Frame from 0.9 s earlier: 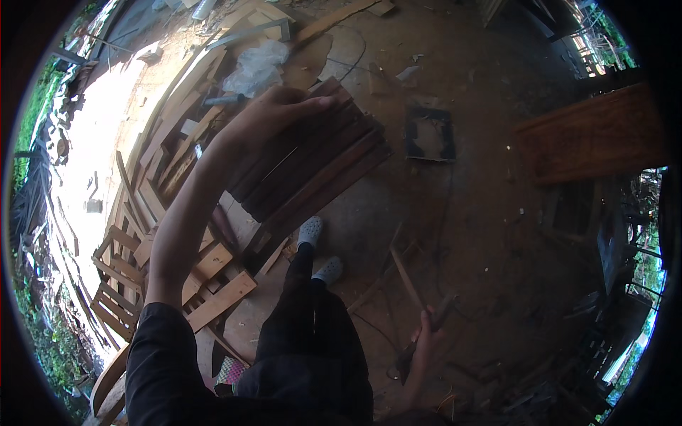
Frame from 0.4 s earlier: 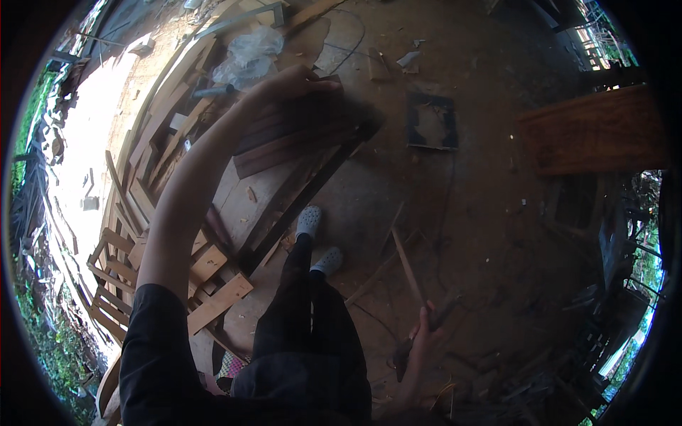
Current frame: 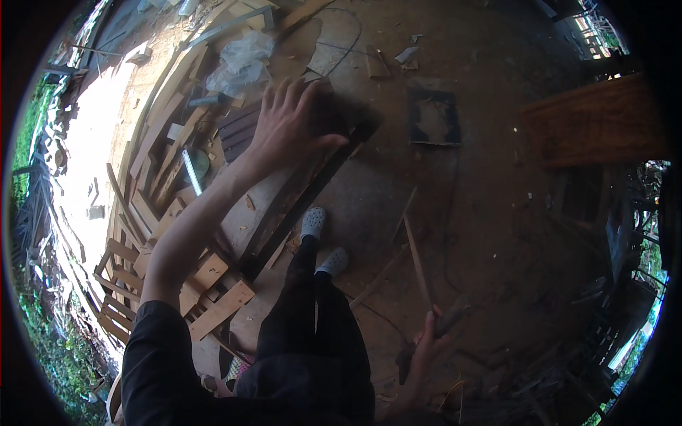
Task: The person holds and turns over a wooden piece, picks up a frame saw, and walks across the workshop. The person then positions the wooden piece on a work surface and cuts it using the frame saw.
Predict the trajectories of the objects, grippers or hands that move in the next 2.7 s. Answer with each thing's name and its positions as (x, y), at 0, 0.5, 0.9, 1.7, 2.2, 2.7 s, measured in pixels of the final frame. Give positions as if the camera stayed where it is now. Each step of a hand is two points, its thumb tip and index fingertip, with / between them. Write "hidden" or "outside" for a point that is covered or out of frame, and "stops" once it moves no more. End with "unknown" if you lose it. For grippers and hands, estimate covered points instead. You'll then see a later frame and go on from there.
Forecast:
dark ridged wooden piece: (286, 124) (290, 116) (306, 107) (286, 99) (287, 95) (280, 94)
wooden frame saw: (419, 266) (452, 191) (406, 164) (336, 145) (341, 148) (330, 161)
left hand: (328, 126)/(311, 80) (274, 109)/(304, 99) (298, 102)/(300, 95) (298, 100)/(301, 90) (290, 95)/(291, 85) (297, 90)/(302, 76)
right hand: (430, 313)/(432, 307) (443, 304)/(453, 286) (390, 281)/(409, 248) (304, 273)/(324, 254) (309, 283)/(323, 268) (309, 321)/(321, 296)

